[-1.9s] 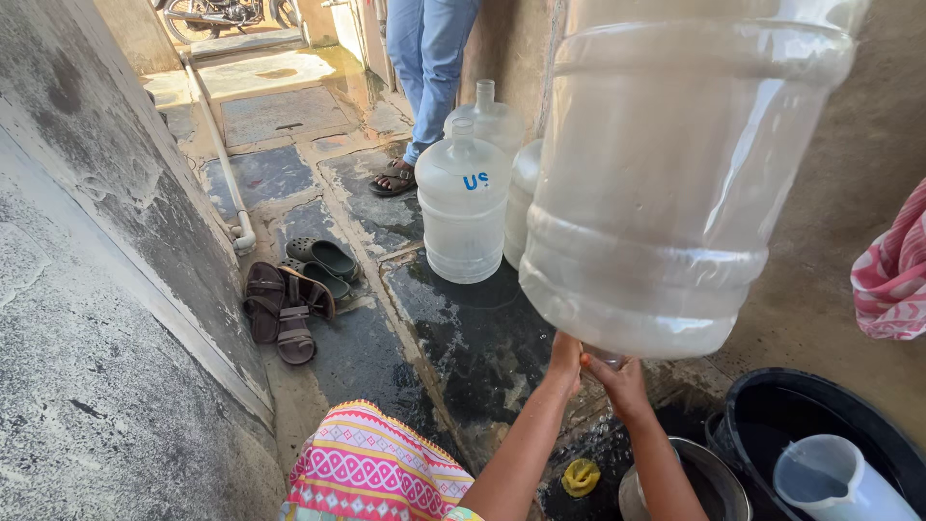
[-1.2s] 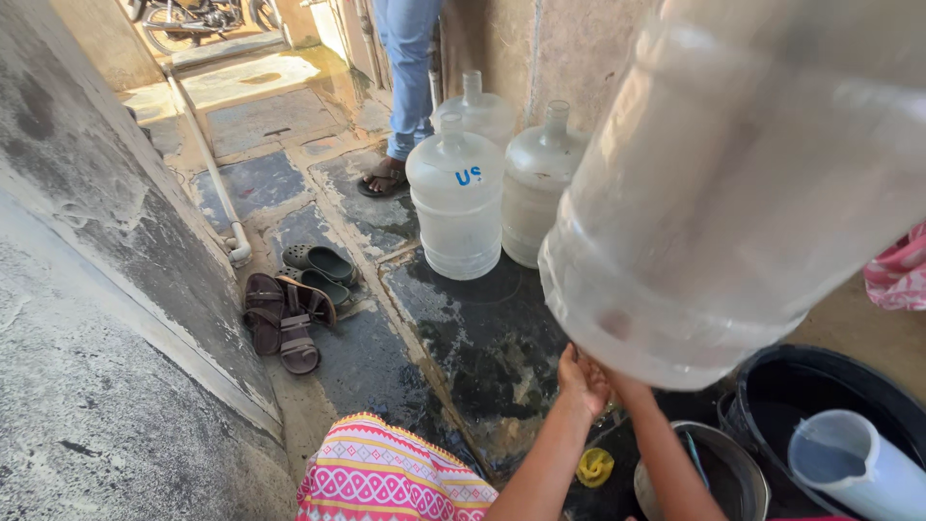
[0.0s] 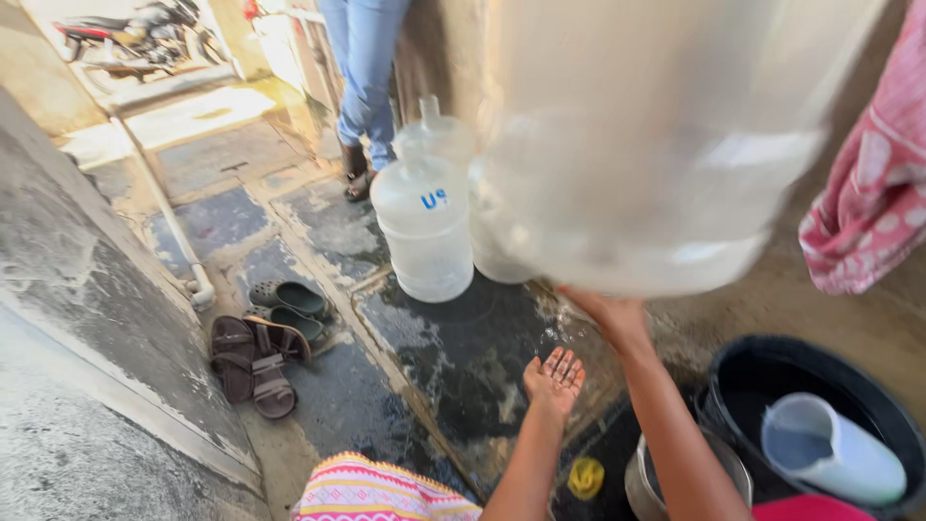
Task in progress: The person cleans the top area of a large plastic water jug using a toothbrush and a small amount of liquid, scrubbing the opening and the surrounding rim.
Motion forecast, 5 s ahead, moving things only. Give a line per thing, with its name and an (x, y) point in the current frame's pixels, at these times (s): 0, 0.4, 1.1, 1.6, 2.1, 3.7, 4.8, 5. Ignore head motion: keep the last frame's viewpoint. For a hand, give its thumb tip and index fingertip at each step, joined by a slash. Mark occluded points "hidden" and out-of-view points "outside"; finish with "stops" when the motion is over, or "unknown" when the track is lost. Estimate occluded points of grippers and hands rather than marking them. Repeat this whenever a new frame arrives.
large clear plastic water jug: (658, 130) (688, 207) (524, 193) (611, 266) outside hidden hidden hidden
large water jug with blue US lettering: (424, 224) (424, 224) (424, 224) (424, 224) (424, 224) (424, 224) (446, 271) (486, 310)
left hand: (534, 353)/(563, 341) (537, 343)/(564, 329) (458, 327)/(487, 297) (550, 342)/(612, 342) (879, 407)/(875, 357) (458, 426)/(449, 382) (478, 361)/(420, 303) (530, 359)/(471, 285)
right hand: (569, 286)/(583, 267) (563, 355)/(576, 340) (581, 368)/(591, 346) (692, 284)/(721, 260) outside (679, 360)/(703, 332) (465, 293)/(476, 292) (501, 316)/(508, 315)

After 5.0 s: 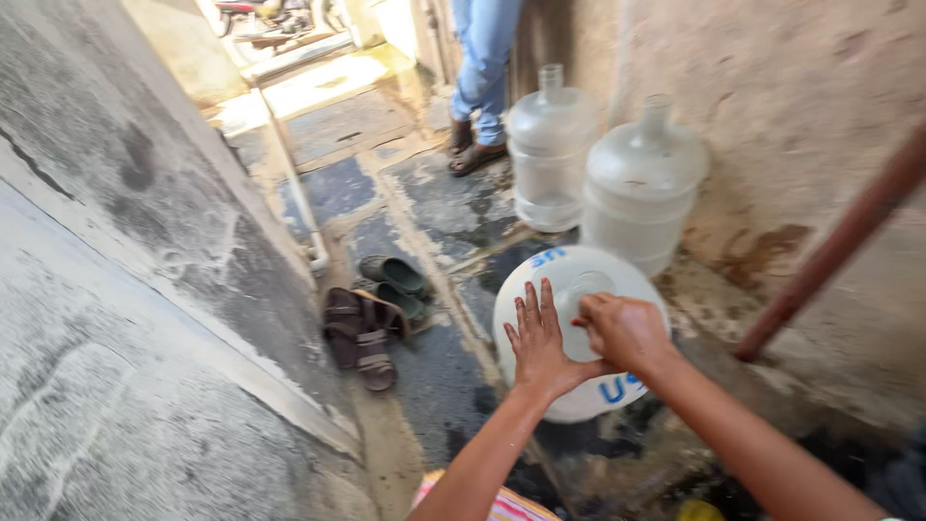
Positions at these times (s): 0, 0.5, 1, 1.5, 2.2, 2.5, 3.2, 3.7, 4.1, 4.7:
large water jug with blue US lettering: (579, 333) (570, 344) (551, 343) (560, 342) (573, 357) stops
purple and teal toothbrush: (761, 488) (761, 488) (761, 488) (740, 463) (744, 296) (624, 336) (613, 330) (598, 327) (597, 329) (595, 334)
left hand: (615, 372)/(538, 281) (581, 332)/(567, 276) (585, 351)/(545, 292) (597, 349)/(559, 288) (609, 349)/(570, 306) (620, 370)/(581, 322) (613, 357)/(571, 312) (611, 355)/(574, 314) (609, 356)/(578, 311) (624, 380)/(567, 311)
right hand: (576, 319)/(585, 317) (567, 326)/(581, 323) (754, 438)/(770, 451) (714, 458)/(734, 443) (778, 287)/(782, 278) (638, 316)/(644, 299) (620, 302)/(630, 301) (595, 312)/(601, 309) stops

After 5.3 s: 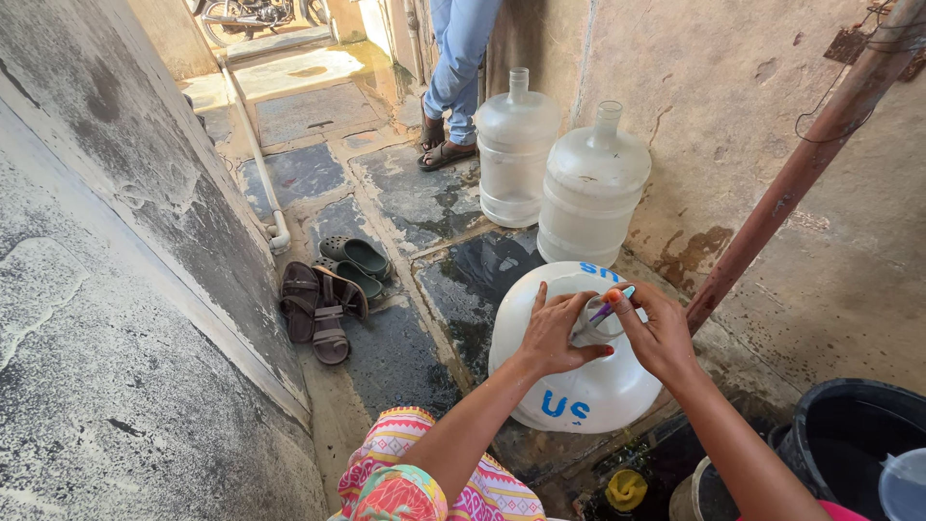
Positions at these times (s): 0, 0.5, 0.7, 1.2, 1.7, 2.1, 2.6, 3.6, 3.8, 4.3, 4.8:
purple and teal toothbrush: (609, 307) (612, 302) (628, 301) (629, 310) (626, 312) (602, 315) (610, 311) (634, 295) (607, 307) (607, 315) (607, 317)
right hand: (612, 296)/(609, 295) (620, 284)/(619, 286) (645, 277)/(641, 282) (647, 291)/(642, 291) (636, 292)/(633, 292) (614, 301)/(614, 301) (613, 295)/(611, 294) (657, 266)/(650, 277) (612, 286)/(614, 294) (603, 300)/(598, 302) (598, 305)/(597, 306)

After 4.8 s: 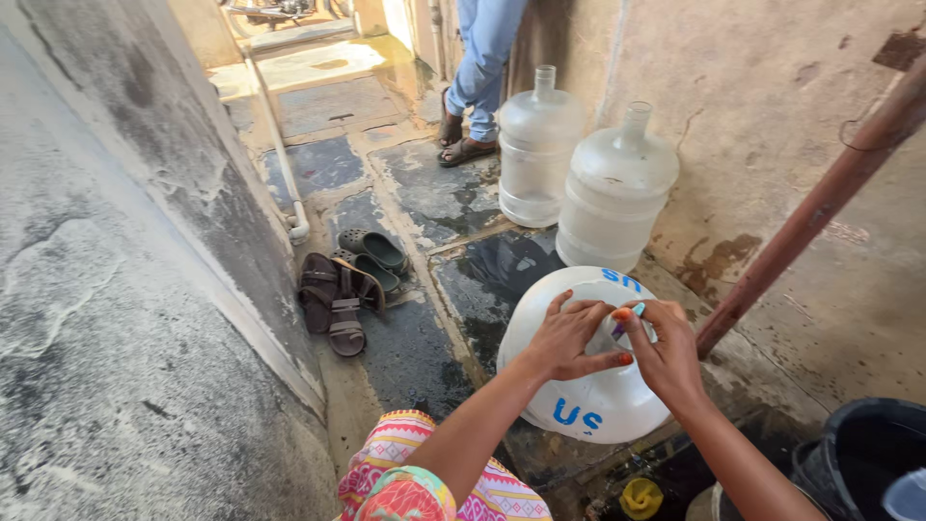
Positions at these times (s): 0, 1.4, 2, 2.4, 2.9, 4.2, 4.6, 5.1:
purple and teal toothbrush: (625, 324) (626, 314) (629, 313) (628, 316) (629, 318) (608, 327) stops
left hand: (625, 363)/(608, 314) (629, 355)/(603, 304) (631, 358)/(608, 305) (634, 359)/(610, 307) (632, 363)/(611, 311) (626, 370)/(608, 312) (619, 369)/(609, 311) (605, 375)/(615, 310)
right hand: (616, 312)/(615, 313) (632, 292)/(627, 299) (636, 288)/(633, 298) (631, 296)/(629, 306) (627, 298)/(627, 309) (611, 314)/(610, 317) stops

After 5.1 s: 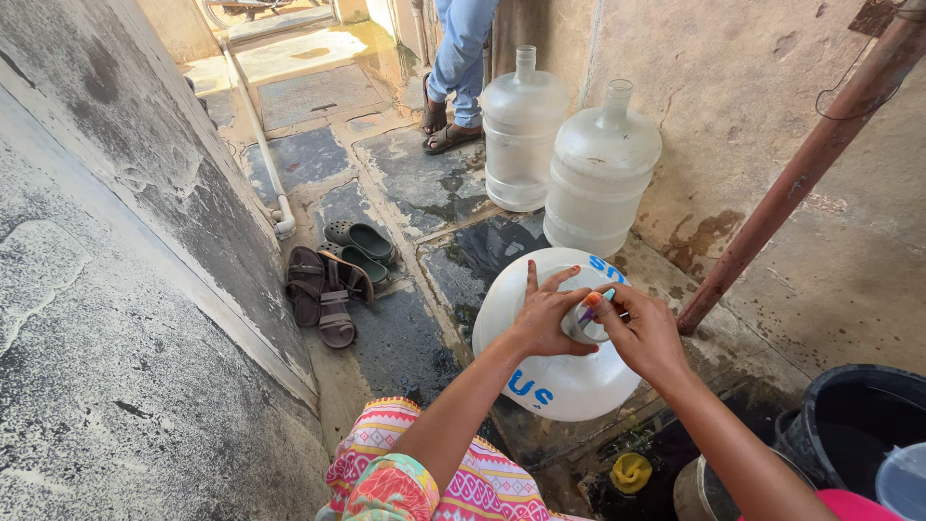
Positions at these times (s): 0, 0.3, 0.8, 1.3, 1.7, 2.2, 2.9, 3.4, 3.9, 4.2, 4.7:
purple and teal toothbrush: (593, 310) (636, 288) (634, 291) (620, 291) (594, 310) (596, 314) (604, 312) (621, 293) (612, 295) (628, 290) (642, 294)
left hand: (594, 355)/(603, 291) (582, 355)/(589, 292) (559, 352)/(595, 302) (559, 349)/(599, 300) (564, 352)/(593, 299) (579, 357)/(603, 292) (598, 363)/(604, 307) (595, 353)/(600, 299) (591, 352)/(595, 297) (592, 348)/(594, 294) (592, 344)/(592, 292)
right hand: (594, 298)/(592, 297) (663, 265)/(652, 268) (654, 263)/(642, 269) (632, 264)/(627, 266) (593, 291)/(595, 292) (591, 303)/(600, 304) (599, 297)/(601, 307) (640, 266)/(630, 273) (625, 274)/(615, 284) (651, 266)/(638, 274) (665, 274)/(654, 275)

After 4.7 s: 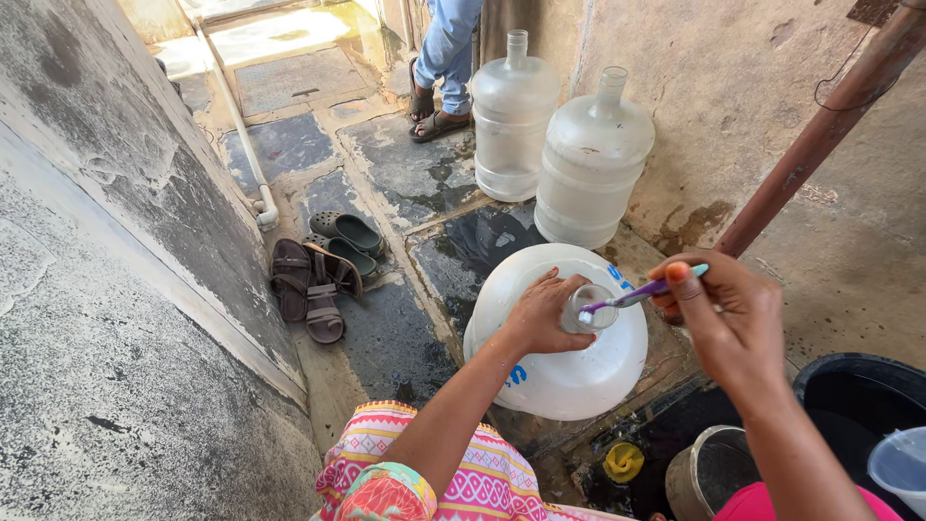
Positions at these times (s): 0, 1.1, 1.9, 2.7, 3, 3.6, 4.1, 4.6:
purple and teal toothbrush: (644, 292) (610, 291) (640, 284) (638, 291) (596, 306) stops
left hand: (590, 341)/(590, 287) (596, 346)/(594, 291) (594, 347)/(597, 293) (595, 349)/(599, 296) (597, 350)/(598, 291) (603, 349)/(595, 287) (609, 351)/(587, 297) (610, 344)/(591, 285)
right hand: (669, 272)/(657, 272) (621, 266)/(612, 274) (668, 250)/(652, 263) (665, 263)/(651, 270) (594, 287)/(595, 295) stops

